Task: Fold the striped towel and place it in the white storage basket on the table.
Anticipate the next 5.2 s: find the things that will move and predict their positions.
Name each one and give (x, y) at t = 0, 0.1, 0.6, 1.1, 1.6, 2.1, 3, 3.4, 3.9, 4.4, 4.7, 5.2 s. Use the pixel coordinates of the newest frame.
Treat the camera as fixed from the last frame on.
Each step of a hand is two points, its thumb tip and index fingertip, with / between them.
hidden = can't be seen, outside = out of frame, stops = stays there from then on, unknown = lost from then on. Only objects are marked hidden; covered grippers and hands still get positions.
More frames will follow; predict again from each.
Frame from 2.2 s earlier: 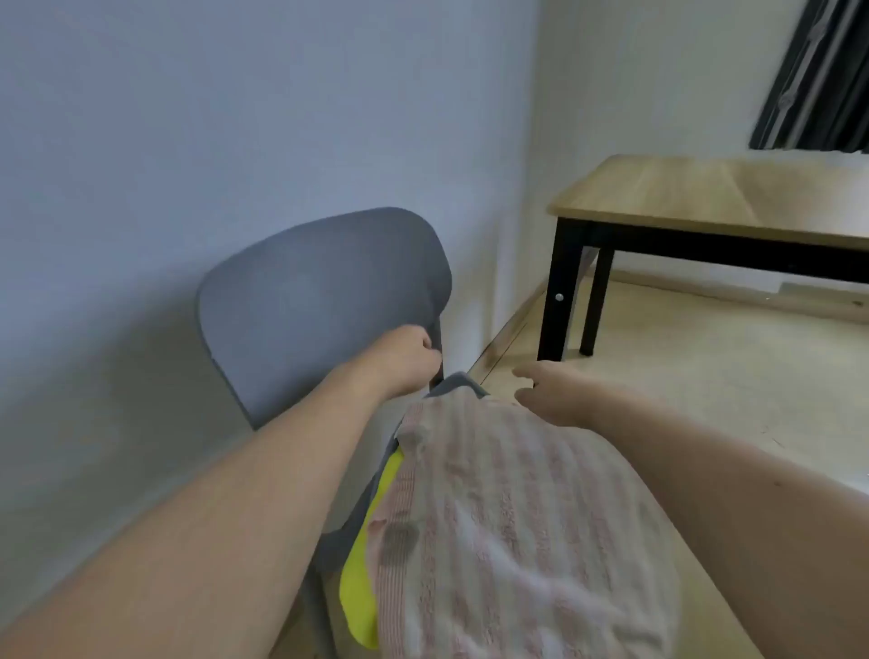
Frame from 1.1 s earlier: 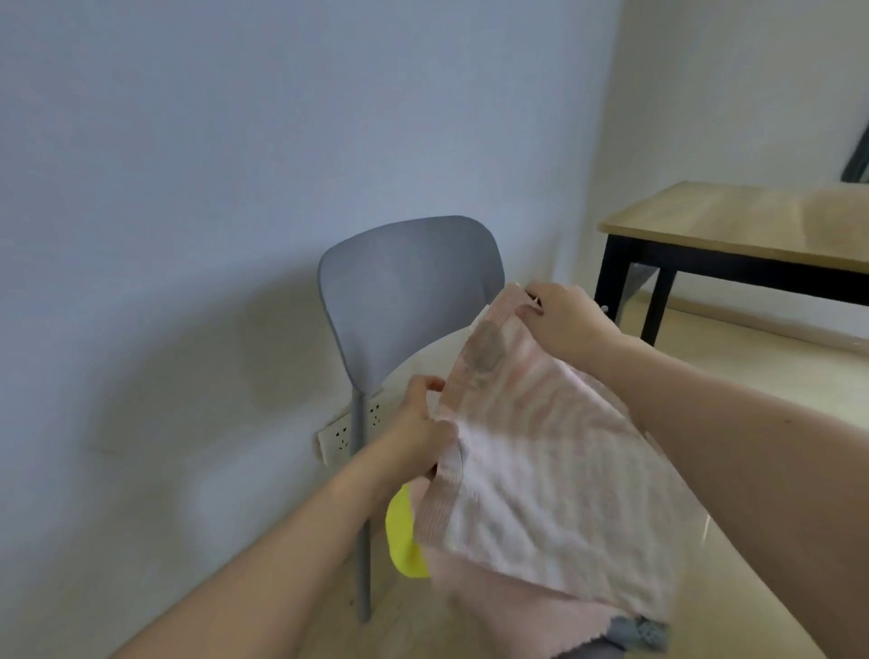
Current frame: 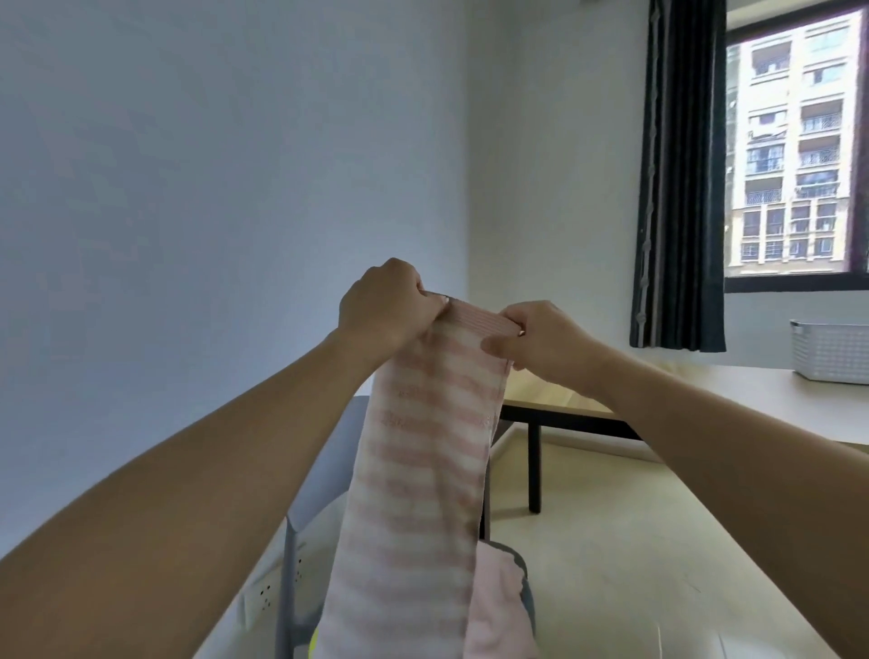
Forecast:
pink and white striped towel: (418, 489) (436, 480) (506, 507) (461, 494) (449, 438) outside (468, 618) (466, 639) (446, 543) (445, 606) stops
left hand: (441, 293)/(412, 309) (438, 293)/(401, 309) (431, 333)/(417, 345) (417, 369)/(415, 372) (396, 375)/(394, 370) (413, 654)/(425, 652) (437, 561)/(439, 556) (427, 567)/(448, 562) (400, 560)/(407, 557) (412, 600)/(401, 615) (406, 569)/(408, 579) (409, 568)/(407, 583)
right hand: (477, 342)/(491, 347) (493, 320)/(504, 339) (542, 335)/(535, 352) (506, 369)/(503, 378) (494, 360)/(492, 365) (520, 635)/(516, 639) (495, 574)/(489, 562) (492, 571)/(488, 572) (479, 549)/(474, 557) (479, 594)/(484, 607) (470, 565)/(468, 577) (464, 568)/(465, 570)

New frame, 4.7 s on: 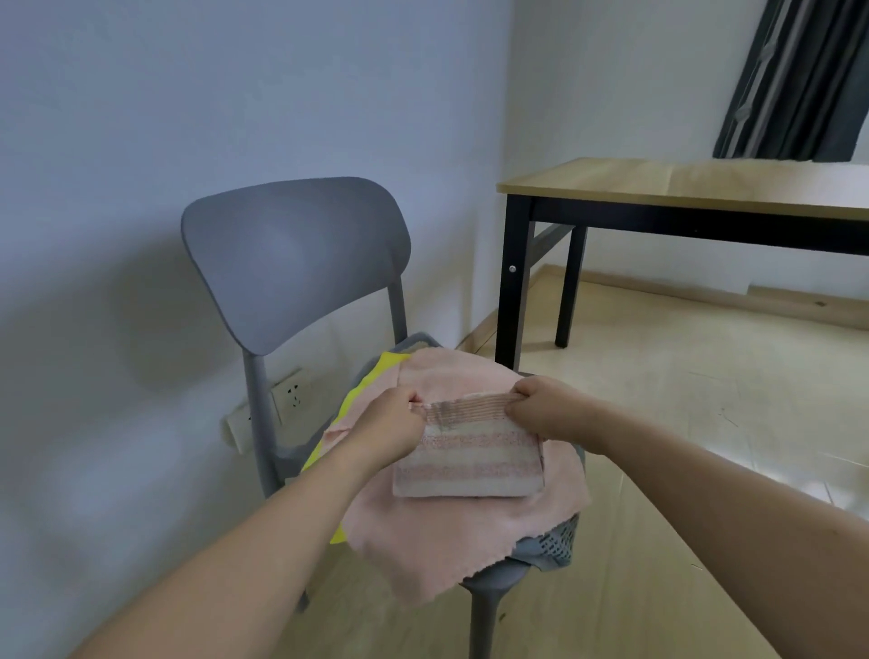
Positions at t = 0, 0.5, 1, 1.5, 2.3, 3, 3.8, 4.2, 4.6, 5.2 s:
pink and white striped towel: (470, 448) (467, 453) (482, 404) (520, 296) outside outside outside outside outside outside
left hand: (418, 403)/(422, 416) (423, 402)/(420, 418) (431, 352)/(441, 365) (477, 253)/(474, 273) outside outside outside outside outside outside
right hand: (512, 403)/(507, 416) (501, 405)/(501, 407) (515, 335)/(500, 351) (546, 275)/(546, 297) outside outside outside outside outside outside

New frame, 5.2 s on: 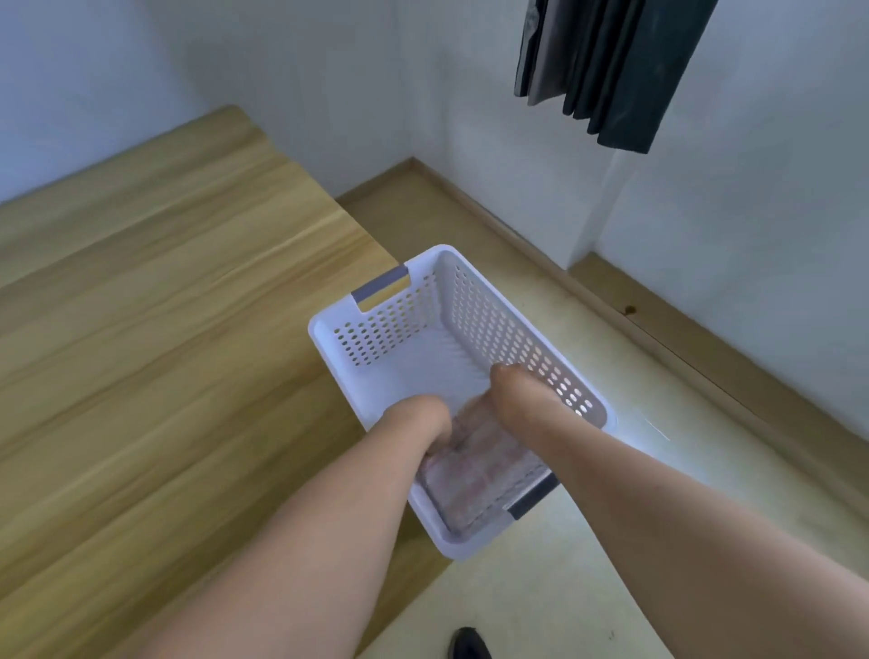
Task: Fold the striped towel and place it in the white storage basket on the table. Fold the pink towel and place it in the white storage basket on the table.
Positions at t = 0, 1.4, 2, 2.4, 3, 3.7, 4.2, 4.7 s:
left hand: (430, 438)/(424, 436) outside unknown
right hand: (504, 389)/(500, 386) outside unknown

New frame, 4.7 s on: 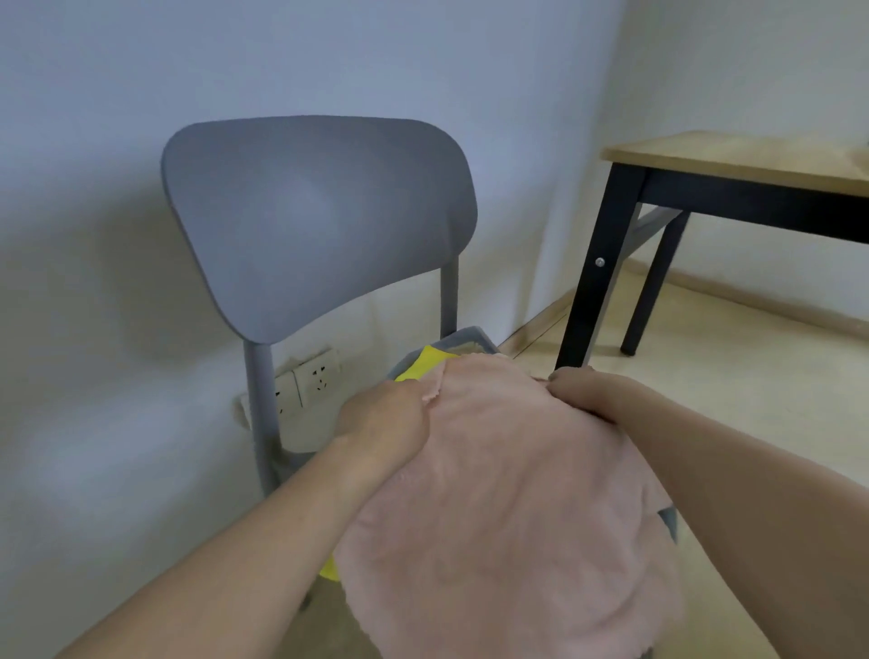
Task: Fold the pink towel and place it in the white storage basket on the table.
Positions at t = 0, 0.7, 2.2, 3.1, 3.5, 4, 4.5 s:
left hand: (411, 396)/(412, 396) (418, 369)/(430, 391) outside outside unknown
right hand: (543, 383)/(552, 392) (577, 353)/(582, 351) outside outside unknown

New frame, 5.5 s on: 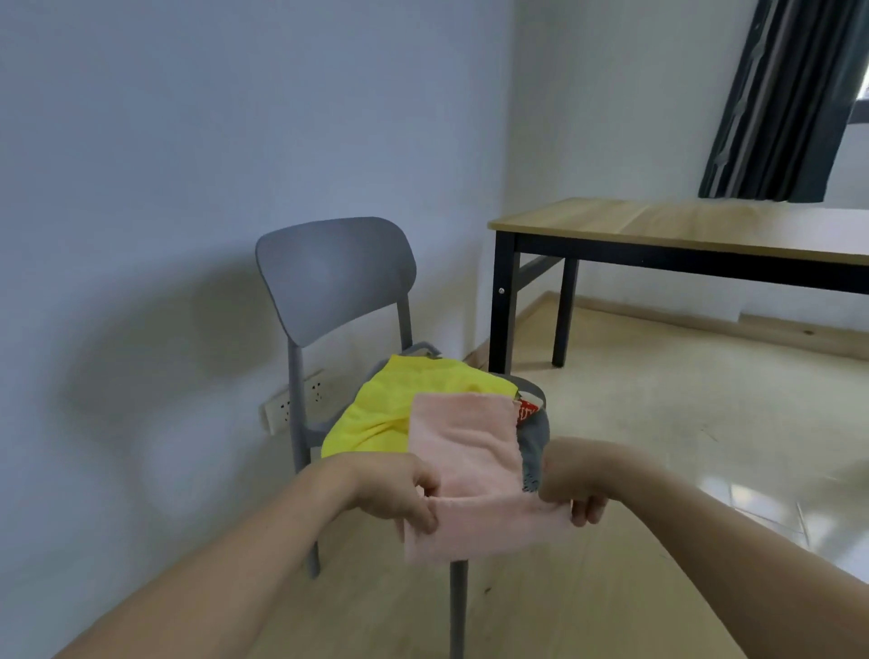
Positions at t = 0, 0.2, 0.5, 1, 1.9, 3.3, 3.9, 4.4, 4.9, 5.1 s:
plain pink towel: (472, 478) (471, 463) (469, 445) (468, 445) (462, 485) (451, 435) (464, 407) (480, 384) (550, 267) (630, 95)
left hand: (434, 526)/(431, 514) (420, 445)/(416, 450) (419, 393)/(417, 404) (424, 395)/(436, 396) (399, 418)/(411, 411) (405, 409)/(405, 412) (406, 370)/(411, 369) (436, 342)/(444, 346) (499, 233)/(506, 248) (561, 66)/(572, 84)
right hand: (554, 488)/(564, 498) (531, 431)/(534, 438) (512, 394)/(515, 397) (503, 407)/(497, 402) (524, 435)/(516, 431) (487, 421)/(482, 430) (516, 388)/(504, 395) (528, 353)/(526, 370) (590, 231)/(585, 253) (683, 59)/(672, 81)

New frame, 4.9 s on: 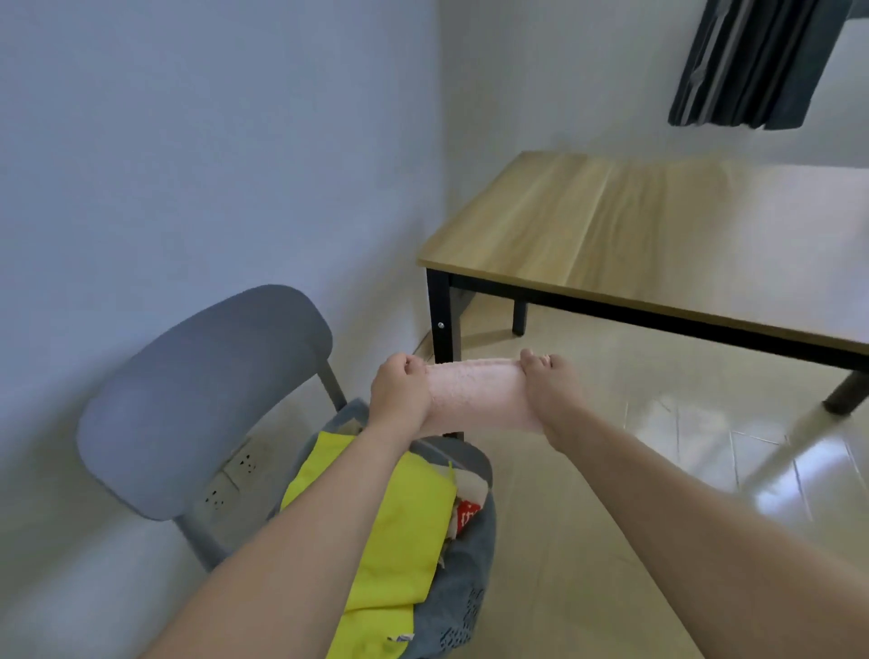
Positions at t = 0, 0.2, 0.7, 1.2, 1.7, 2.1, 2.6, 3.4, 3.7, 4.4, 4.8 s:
plain pink towel: (478, 397) (569, 217) outside outside outside outside outside outside outside outside outside
left hand: (410, 356)/(423, 366) (461, 165)/(482, 189) outside outside outside outside outside outside outside outside outside
right hand: (525, 347)/(522, 364) (645, 155)/(629, 191) outside outside outside outside outside outside outside outside outside

